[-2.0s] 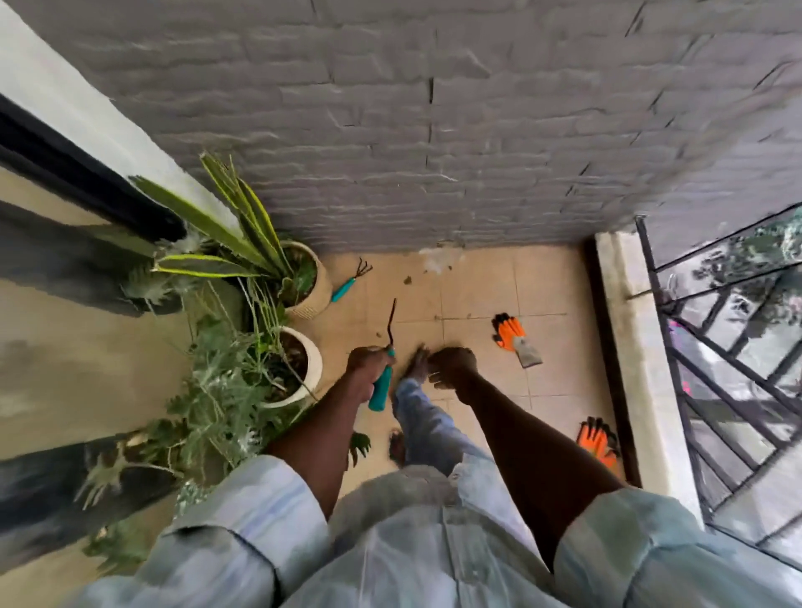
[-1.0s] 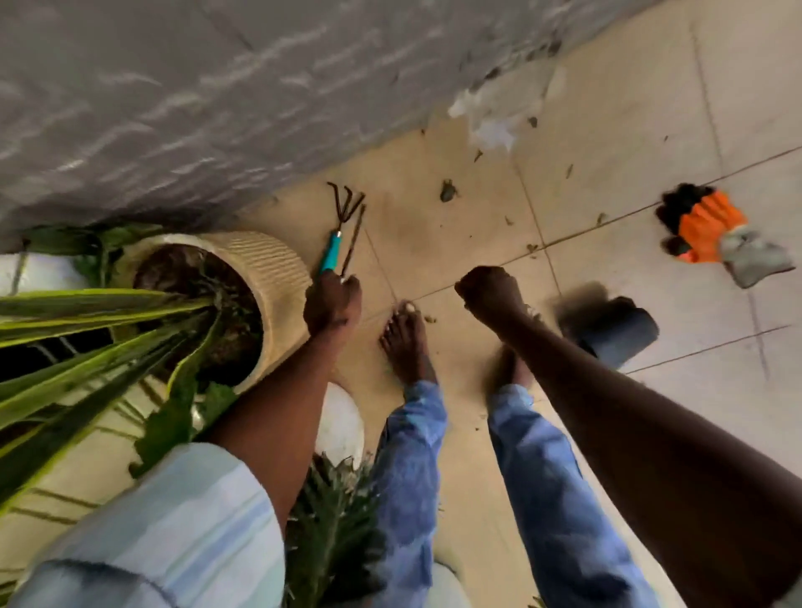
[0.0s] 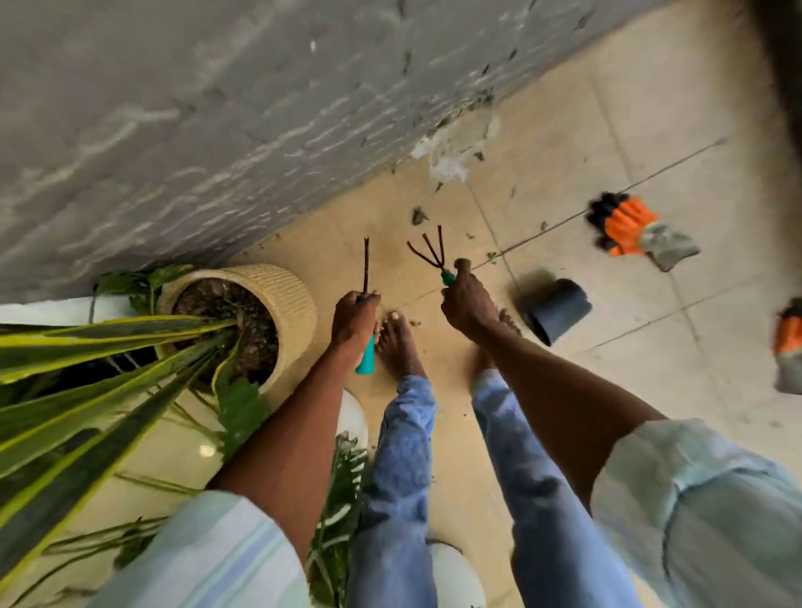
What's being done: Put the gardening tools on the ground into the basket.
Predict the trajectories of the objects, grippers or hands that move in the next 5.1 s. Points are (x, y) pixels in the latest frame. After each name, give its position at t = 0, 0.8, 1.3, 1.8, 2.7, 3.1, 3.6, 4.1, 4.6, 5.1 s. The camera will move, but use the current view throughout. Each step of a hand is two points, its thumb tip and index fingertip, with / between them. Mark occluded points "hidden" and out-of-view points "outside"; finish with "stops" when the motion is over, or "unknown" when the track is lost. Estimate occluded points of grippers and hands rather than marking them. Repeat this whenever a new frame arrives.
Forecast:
teal-handled weeder: (365, 311) (647, 490) outside outside outside outside outside outside stops
teal-handled three-prong cultivator: (447, 276) outside outside outside outside outside outside outside stops
right hand: (448, 292)/(455, 271) outside outside outside outside outside outside outside outside outside

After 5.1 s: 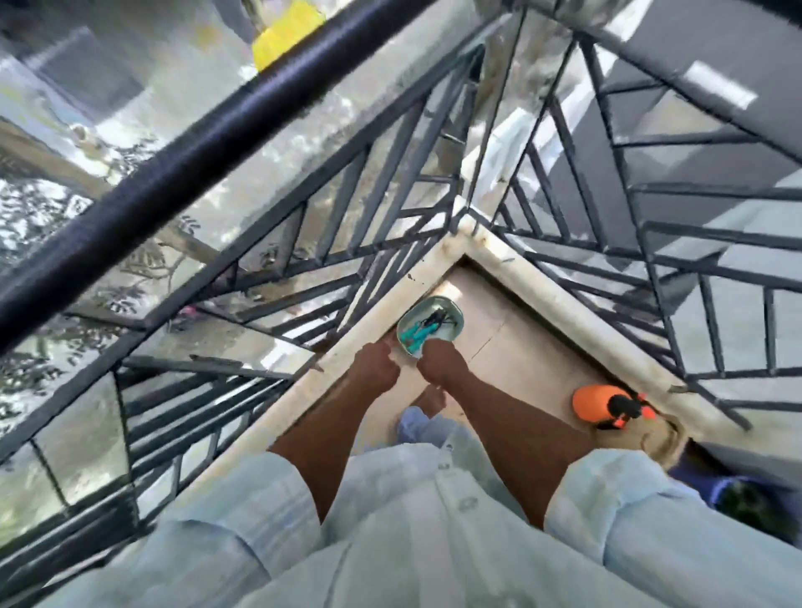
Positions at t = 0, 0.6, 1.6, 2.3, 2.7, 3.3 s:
left hand: (395, 360)/(386, 353) (341, 575)/(335, 558) outside outside outside outside
right hand: (426, 363)/(427, 361) (375, 527)/(375, 511) outside outside outside outside

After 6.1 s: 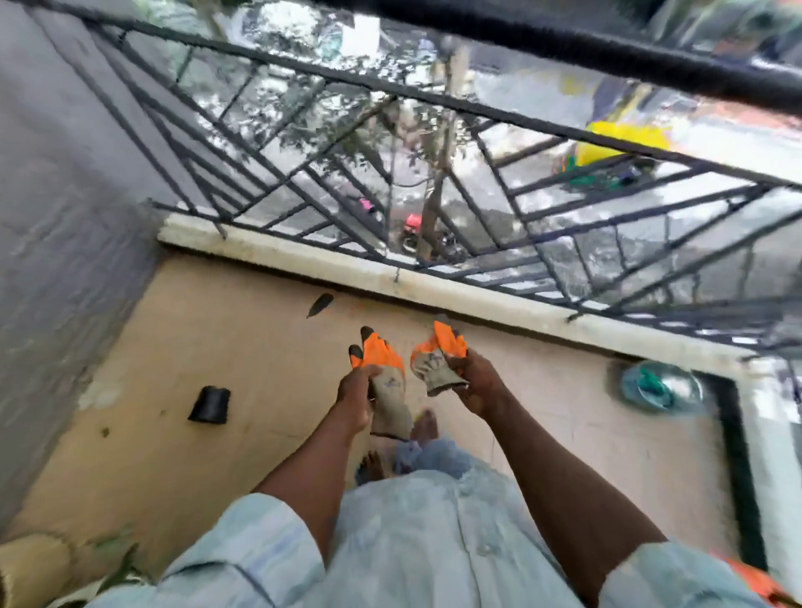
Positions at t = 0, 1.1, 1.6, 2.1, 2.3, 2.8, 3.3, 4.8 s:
orange and grey glove: (382, 380) hidden outside (763, 394) (724, 399) (693, 384) (693, 384) hidden
orange and grey glove: (440, 356) hidden outside (790, 385) (746, 391) (721, 375) (721, 375) hidden
right hand: (441, 354)/(434, 345) outside outside outside (763, 402)/(763, 400) (752, 404)/(752, 405) outside (634, 447)/(628, 444)

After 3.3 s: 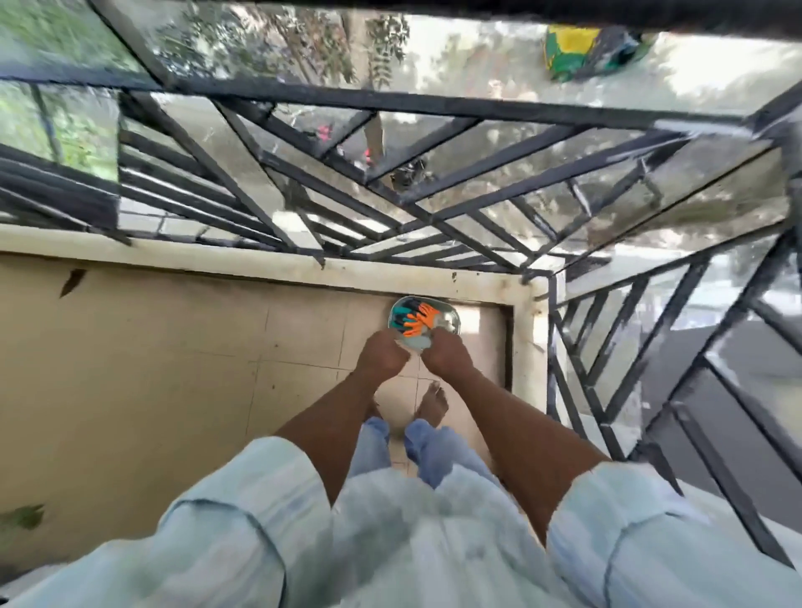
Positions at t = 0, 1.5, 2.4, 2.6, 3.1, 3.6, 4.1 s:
left hand: (410, 352)/(403, 345) (24, 523)/(34, 520) outside outside outside outside outside
right hand: (426, 353)/(430, 346) (27, 446)/(28, 443) outside outside outside outside outside

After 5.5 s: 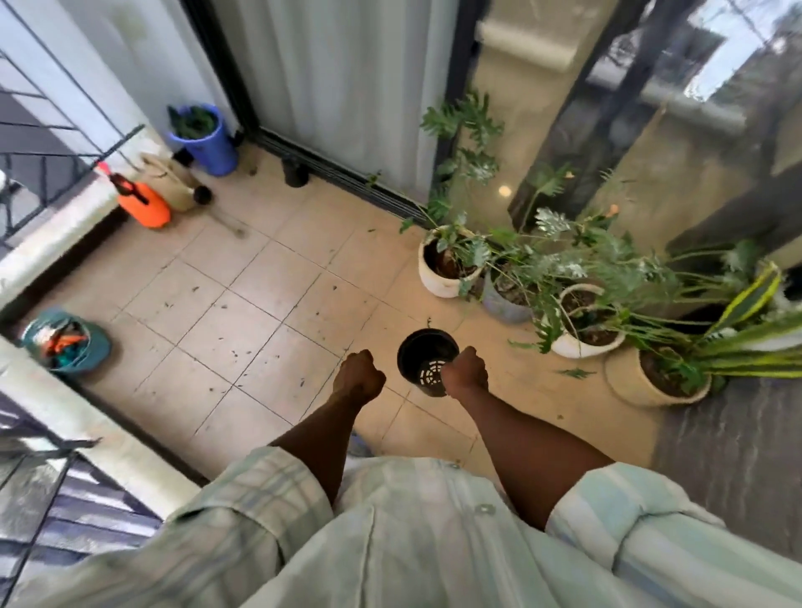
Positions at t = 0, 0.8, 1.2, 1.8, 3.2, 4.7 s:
small black plastic pot: (427, 360) (314, 239) (318, 142) (309, 115) (315, 162) (119, 334)
small black plastic pot: (296, 170) (296, 170) (296, 170) (296, 170) (268, 159) (157, 368)
left hand: (375, 374)/(368, 362) (242, 258)/(243, 257) (253, 154)/(252, 158) (234, 92)/(233, 99) (265, 146)/(258, 160) (162, 356)/(172, 359)
right hand: (450, 367)/(464, 359) (319, 233)/(333, 230) (321, 133)/(334, 134) (306, 96)/(319, 104) (315, 146)/(321, 151) (110, 313)/(114, 314)

